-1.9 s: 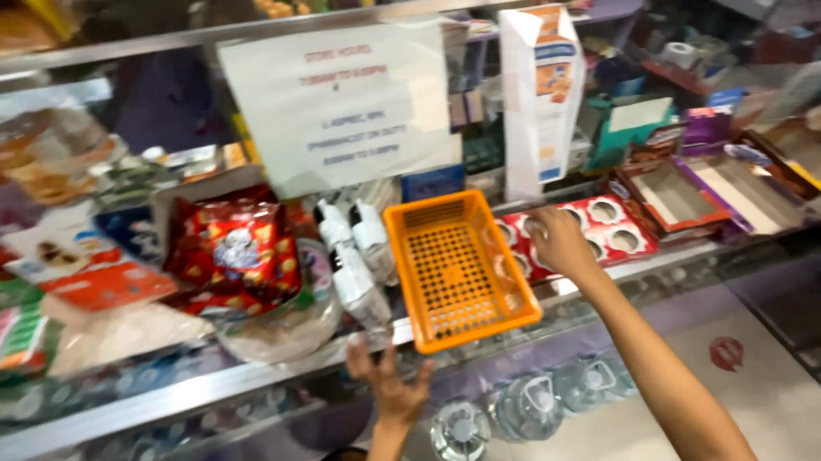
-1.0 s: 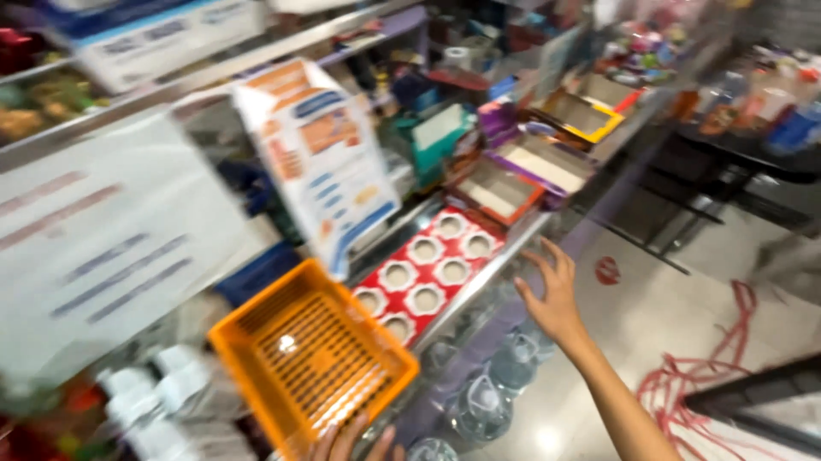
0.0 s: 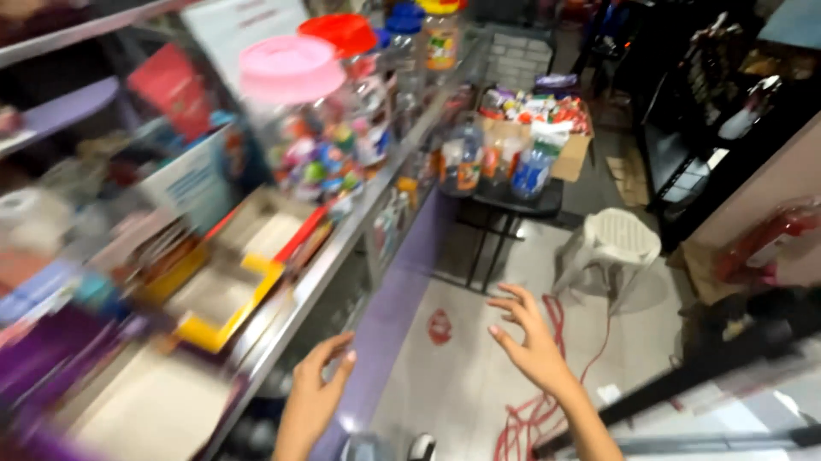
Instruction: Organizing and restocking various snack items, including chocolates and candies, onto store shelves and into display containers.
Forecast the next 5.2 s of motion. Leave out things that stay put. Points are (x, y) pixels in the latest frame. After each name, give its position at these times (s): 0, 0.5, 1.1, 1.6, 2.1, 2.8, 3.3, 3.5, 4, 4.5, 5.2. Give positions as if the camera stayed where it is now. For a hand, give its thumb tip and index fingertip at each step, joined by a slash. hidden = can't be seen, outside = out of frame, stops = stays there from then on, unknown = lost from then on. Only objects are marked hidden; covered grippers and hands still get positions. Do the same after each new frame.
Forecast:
blue Kinder Joy egg: hidden hidden hidden hidden hidden (528, 111) (536, 77) (541, 67) (538, 104) (556, 152) (474, 228)
pink Kinder Joy egg: hidden hidden hidden hidden hidden hidden (528, 69) (529, 70) (535, 105) (591, 204) (505, 295)
pink Kinder Joy egg: hidden hidden hidden hidden hidden hidden (524, 77) (531, 83) (552, 120) (606, 202) (520, 274)
left hand: (353, 356)/(348, 338) (569, 212)/(572, 204) (541, 125)/(537, 122) (565, 95)/(561, 97) (531, 115)/(510, 108) (514, 125)/(502, 125) (521, 68)/(520, 66) (528, 71)/(519, 67) (541, 106)/(525, 107) (605, 199)/(577, 209) (520, 290)/(494, 315)
right hand: (491, 330)/(488, 305) (597, 200)/(600, 184) (630, 129)/(631, 120) (597, 106)/(598, 99) (545, 113)/(541, 107) (527, 113)/(522, 113) (539, 73)/(530, 71) (542, 58)/(530, 64) (537, 90)/(524, 102) (556, 134)/(533, 150) (483, 212)/(440, 229)

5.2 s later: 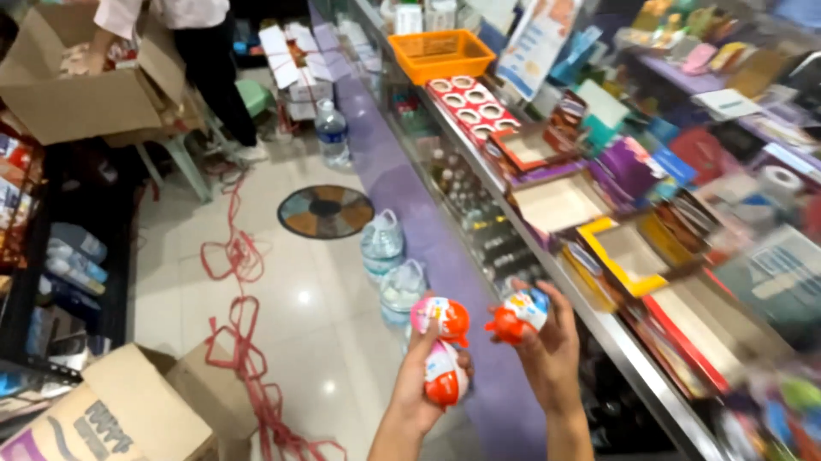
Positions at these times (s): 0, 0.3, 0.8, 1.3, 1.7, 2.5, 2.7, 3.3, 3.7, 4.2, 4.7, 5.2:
blue Kinder Joy egg: (518, 315) (457, 180) (401, 83) (408, 20) outside outside outside outside outside hidden hidden hidden
pink Kinder Joy egg: (440, 318) (374, 193) (347, 68) (362, 4) outside outside outside outside outside outside outside outside
pink Kinder Joy egg: (443, 374) (377, 238) (332, 105) (347, 35) outside outside outside outside outside outside outside outside
left hand: (432, 319)/(436, 299) (368, 195)/(366, 182) (343, 68)/(360, 70) (356, 4)/(372, 17) outside outside outside outside outside outside outside outside
right hand: (527, 329)/(539, 280) (476, 182)/(472, 154) (422, 71)/(411, 62) (428, 8)/(418, 2) outside outside outside outside outside outside outside outside

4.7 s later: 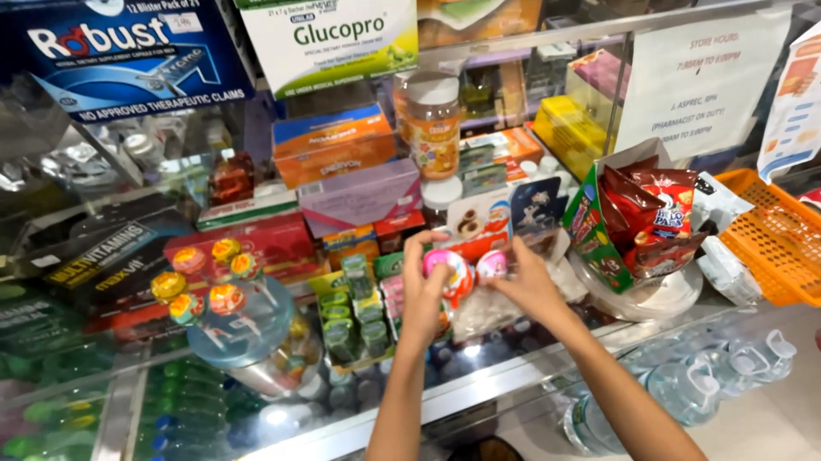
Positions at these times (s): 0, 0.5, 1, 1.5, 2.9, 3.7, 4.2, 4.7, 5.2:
pink Kinder Joy egg: (448, 273) (448, 265) (523, 243) (520, 260) hidden hidden hidden hidden hidden
left hand: (446, 266)/(444, 239) (449, 260)/(448, 236) (488, 259)/(487, 225) (493, 284)/(500, 262) outside outside outside outside outside
right hand: (485, 280)/(501, 254) (483, 280)/(490, 242) (514, 263)/(534, 233) (508, 278)/(527, 244) outside outside outside outside outside

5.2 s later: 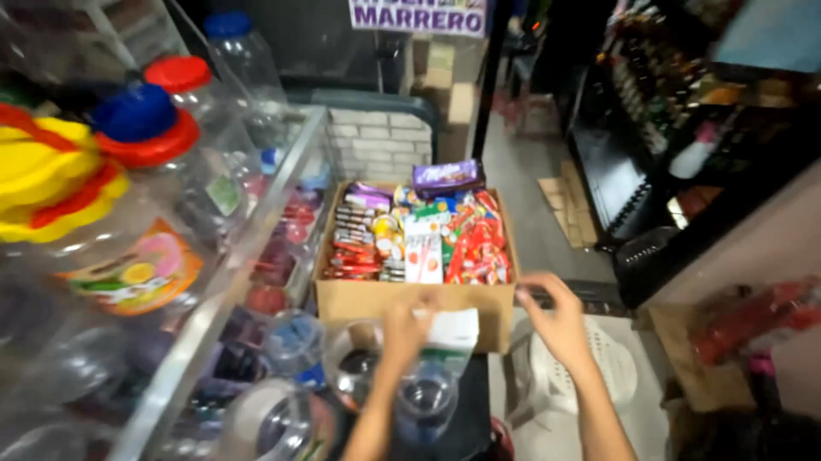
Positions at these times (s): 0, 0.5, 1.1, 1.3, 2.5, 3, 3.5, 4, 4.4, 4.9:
white strawberry Pepero box: (423, 256) (408, 239) (386, 223) (386, 221) outside hidden hidden hidden hidden hidden
green Pepero box: (432, 214) (417, 194) (412, 200) (405, 174) outside hidden hidden hidden hidden hidden
left hand: (436, 303)/(434, 294) (413, 252)/(384, 227) (389, 228)/(387, 226) (381, 218)/(381, 221) outside unknown
right hand: (522, 294)/(523, 284) (436, 200)/(431, 190) (410, 192)/(409, 185) (408, 167)/(410, 158) outside unknown

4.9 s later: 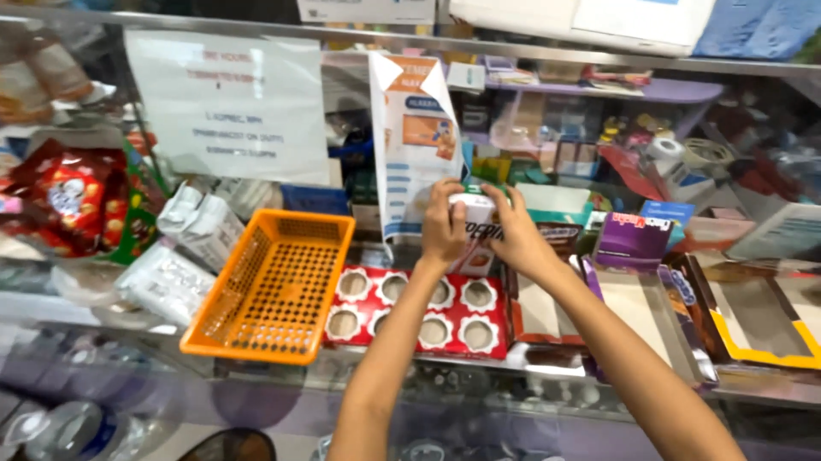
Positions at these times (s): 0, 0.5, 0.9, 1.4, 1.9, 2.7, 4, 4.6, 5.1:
white strawberry Pepero box: (472, 234) (475, 249) (476, 258) (484, 253) (477, 257) (531, 246) hidden hidden hidden
green Pepero box: (480, 188) (477, 207) (473, 212) (478, 202) (478, 204) hidden hidden hidden hidden
red display tray with round holes: (413, 311) (413, 311) (413, 311) (430, 340) (419, 344) (458, 330) hidden hidden hidden
left hand: (459, 202)/(459, 189) (461, 223)/(461, 207) (465, 223)/(451, 197) (489, 369)/(497, 336) (497, 343)/(484, 303) outside outside outside outside
right hand: (489, 243)/(484, 186) (500, 255)/(487, 205) (502, 258)/(490, 208) (495, 261)/(488, 205) (495, 264)/(501, 209) outside outside outside outside

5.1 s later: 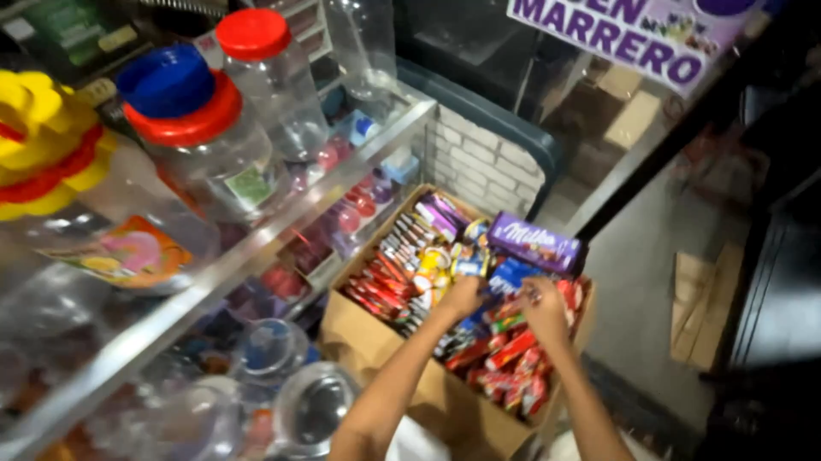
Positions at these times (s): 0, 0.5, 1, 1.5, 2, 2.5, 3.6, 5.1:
purple Milka chocolate bar: (535, 242) (535, 242) (535, 242) (538, 234) (529, 240) (522, 247) (440, 281) (410, 303)
dark purple Dairy Milk bar: hidden hidden hidden hidden hidden hidden (535, 246) (514, 232)
left hand: (487, 295)/(485, 286) (508, 281)/(501, 262) (524, 277)/(503, 257) (529, 280)/(503, 257) (522, 261)/(508, 256) (508, 229)/(516, 233) (419, 258)/(428, 265) (446, 243)/(468, 239)
right hand: (526, 291)/(526, 280) (527, 274)/(528, 256) (527, 275)/(525, 259) (541, 253)/(548, 219) (530, 238)/(535, 221) (524, 240)/(524, 236) (464, 251)/(468, 237) (522, 242)/(529, 222)

